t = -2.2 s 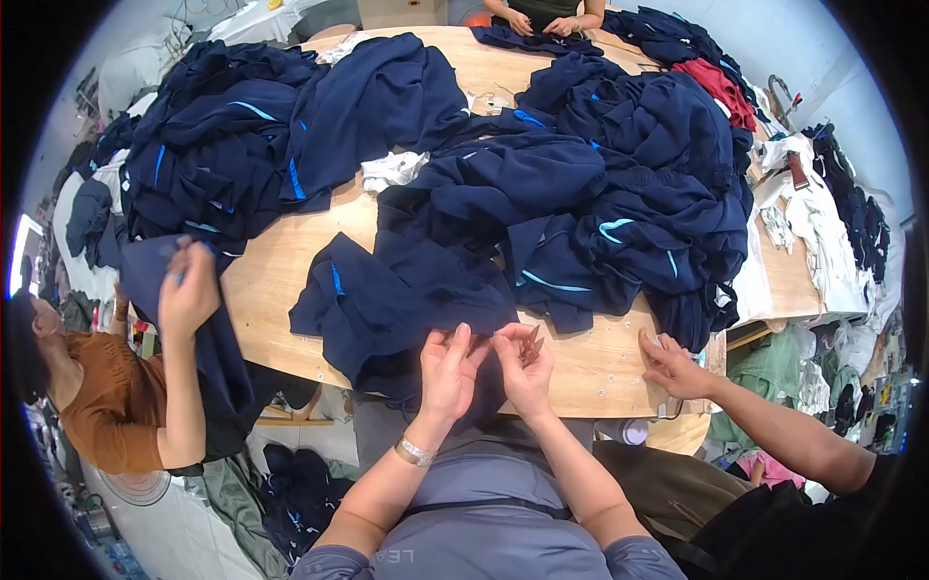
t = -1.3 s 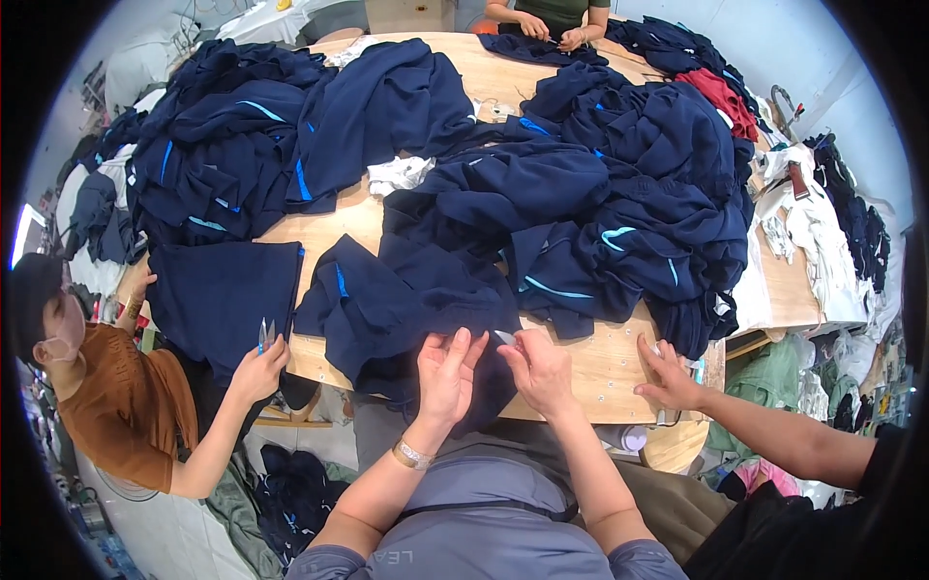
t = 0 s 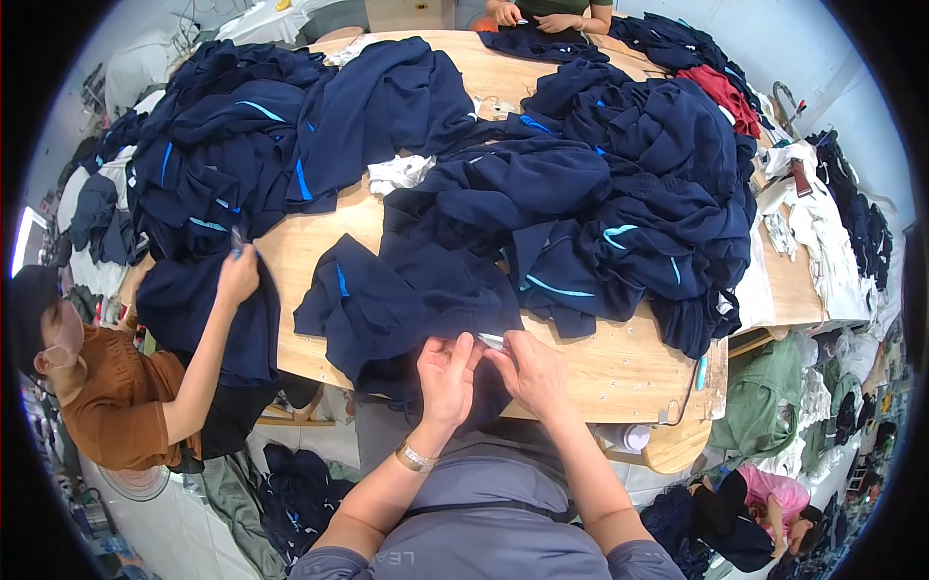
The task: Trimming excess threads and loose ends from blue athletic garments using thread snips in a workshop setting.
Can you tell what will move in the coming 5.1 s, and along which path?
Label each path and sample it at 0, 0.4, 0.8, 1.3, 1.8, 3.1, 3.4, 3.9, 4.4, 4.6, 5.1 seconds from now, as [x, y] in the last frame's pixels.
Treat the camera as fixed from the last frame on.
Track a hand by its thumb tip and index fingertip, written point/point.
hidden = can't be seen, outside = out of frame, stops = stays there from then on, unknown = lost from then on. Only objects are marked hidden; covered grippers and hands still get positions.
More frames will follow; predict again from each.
red-handled thread snips: [498, 344] [523, 342] [502, 348] [529, 335] [509, 342] [518, 336] [514, 339] [515, 339] [521, 328] [518, 346] [496, 342]
left hand: [463, 339]/[464, 328] [468, 338]/[467, 333] [477, 346]/[475, 348] [471, 339]/[472, 337] [478, 346]/[476, 349] [462, 331]/[471, 331] [466, 333]/[473, 337] [468, 337]/[477, 343] [464, 331]/[475, 337] stops
right hand: [489, 352]/[508, 345] [505, 339]/[509, 335] [488, 342]/[496, 334] [499, 336]/[498, 337] [492, 338]/[499, 334] [496, 328]/[499, 310] [490, 330]/[490, 320] [493, 333]/[497, 330] [491, 335]/[493, 333] [498, 339]/[501, 336] [491, 352]/[508, 345]

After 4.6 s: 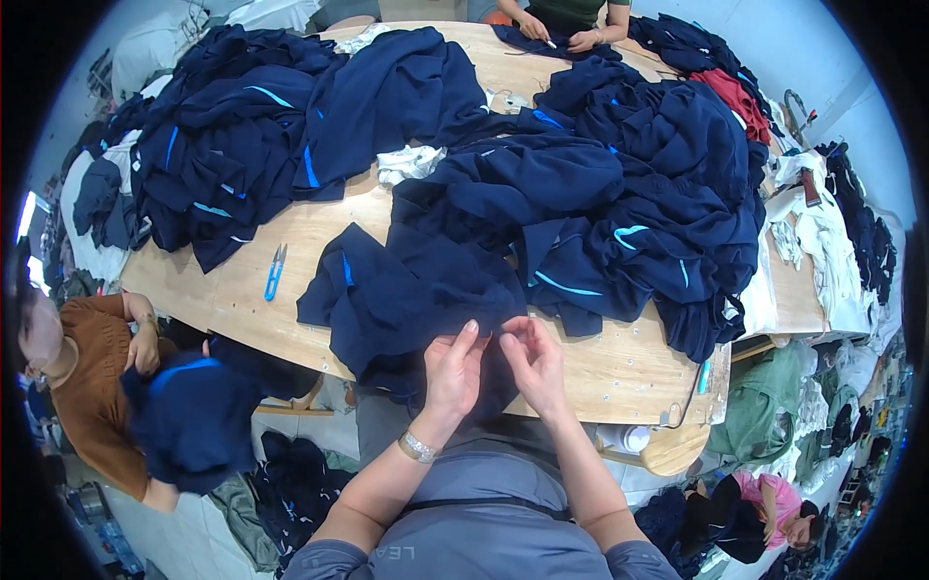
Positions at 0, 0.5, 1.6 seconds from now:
red-handled thread snips: [525, 342] [503, 338] [497, 358]

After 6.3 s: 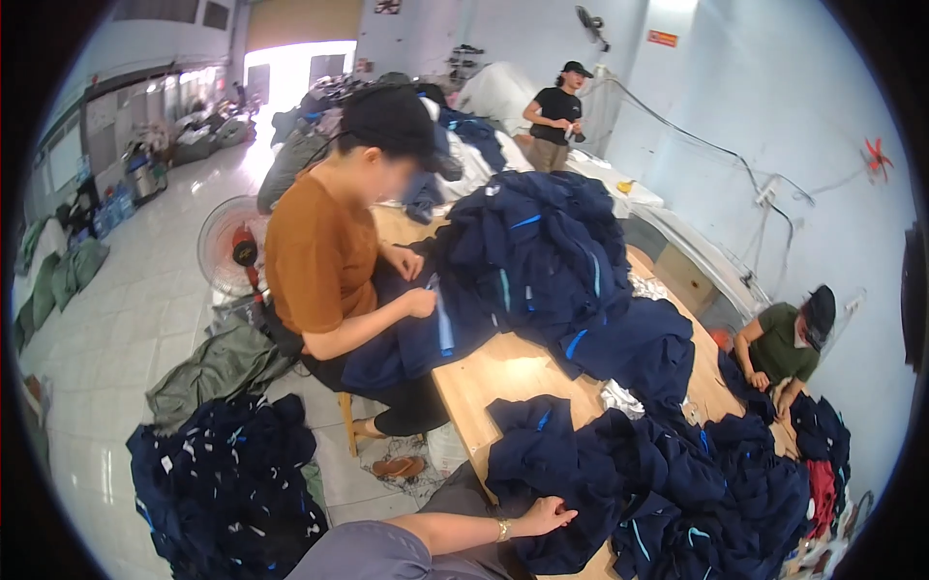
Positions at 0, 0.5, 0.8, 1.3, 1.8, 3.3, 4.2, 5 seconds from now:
red-handled thread snips: hidden [778, 574] hidden hidden hidden outside outside [581, 536]
left hand: [576, 512]/[563, 516] [554, 493]/[546, 495] [554, 506]/[541, 510] [546, 491]/[530, 495] [551, 496]/[536, 500] [559, 517]/[550, 522] [563, 505]/[552, 512] [575, 509]/[572, 507]

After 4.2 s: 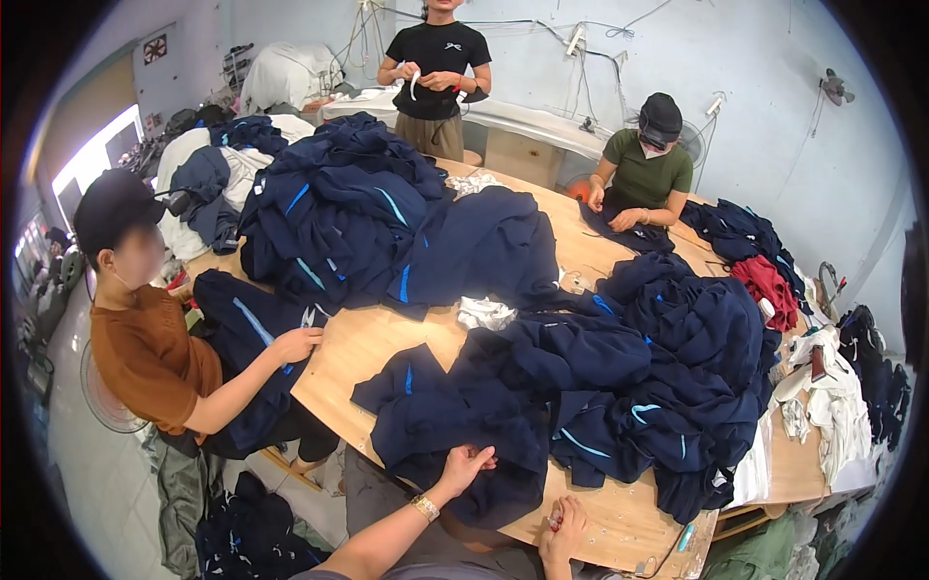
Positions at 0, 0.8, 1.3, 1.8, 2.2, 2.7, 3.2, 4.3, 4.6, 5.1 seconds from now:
red-handled thread snips: [556, 519] [518, 477] [525, 480] [532, 482] [537, 484] [554, 480] [587, 470] [536, 504] [563, 504] [577, 481]
left hand: [490, 448]/[486, 459] [494, 454]/[494, 450] [328, 490]/[329, 491] outside [383, 497]/[361, 517] [509, 494]/[509, 491] [490, 480]/[485, 479] [489, 462]/[508, 465] [490, 458]/[500, 462] [485, 459]/[500, 462]
right hand: [555, 517]/[562, 500] [513, 462]/[511, 454] [539, 445]/[542, 461] [535, 458]/[535, 463] [530, 477]/[532, 476] [548, 464]/[540, 470] [567, 462]/[551, 476] [523, 484]/[527, 479] [537, 484]/[540, 480] [561, 469]/[551, 474]

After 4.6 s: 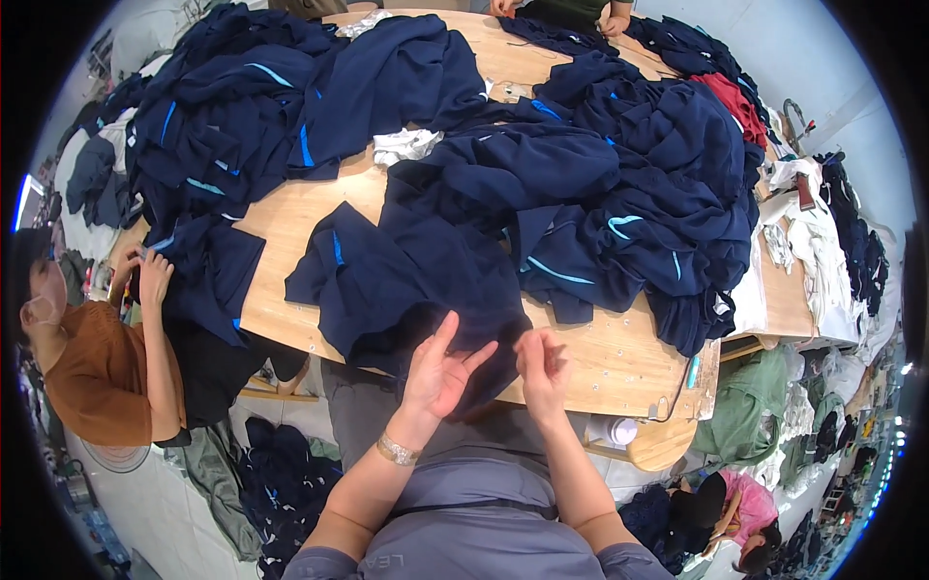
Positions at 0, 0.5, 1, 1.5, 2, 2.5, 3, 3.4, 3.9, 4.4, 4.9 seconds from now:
red-handled thread snips: [553, 358] [562, 325] [491, 403] [521, 348] [565, 335] [511, 422] [435, 381] [508, 372] [479, 375] [498, 364] [527, 335]
left hand: [451, 318]/[464, 320] [445, 321]/[465, 319] [454, 336]/[480, 348] [444, 339]/[459, 326] [362, 334]/[397, 345] [424, 368]/[435, 373] [427, 385]/[432, 375] [382, 369]/[392, 384] [365, 339]/[349, 317] [340, 330]/[380, 318] [399, 349]/[410, 326]
right hand: [515, 339]/[518, 332] [540, 313]/[529, 321] [488, 363]/[482, 353] [494, 334]/[507, 312] [541, 329]/[552, 312] [506, 408]/[491, 396] [429, 376]/[421, 357] [475, 369]/[476, 369] [449, 377]/[451, 381] [469, 386]/[468, 391] [491, 333]/[489, 336]

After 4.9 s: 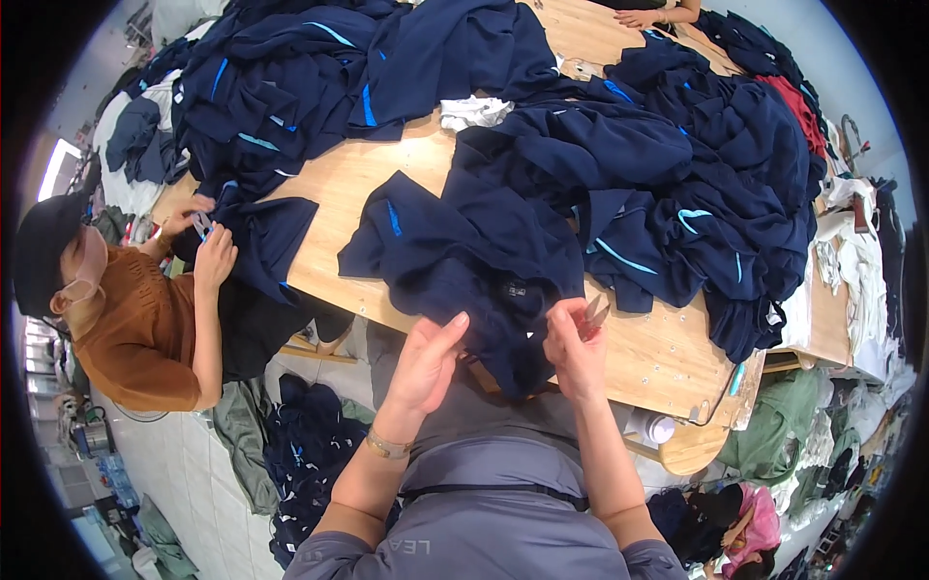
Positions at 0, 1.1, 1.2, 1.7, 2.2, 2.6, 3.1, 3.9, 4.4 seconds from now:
red-handled thread snips: [592, 319] [544, 313] [545, 313] [513, 353] [530, 312] [535, 304] [517, 358] [527, 314] [558, 312]
left hand: [461, 320]/[473, 297] [484, 307]/[487, 295] [484, 307]/[487, 295] [491, 311]/[501, 333] [468, 293]/[493, 298] [479, 299]/[495, 302] [491, 310]/[496, 317] [475, 301]/[495, 297] [479, 302]/[502, 295]
right hand: [556, 313]/[553, 315] [535, 317]/[541, 320] [532, 319]/[542, 319] [503, 340]/[501, 327] [517, 325]/[537, 320] [519, 320]/[542, 306] [510, 337]/[509, 318] [519, 328]/[547, 320] [530, 312]/[540, 299]

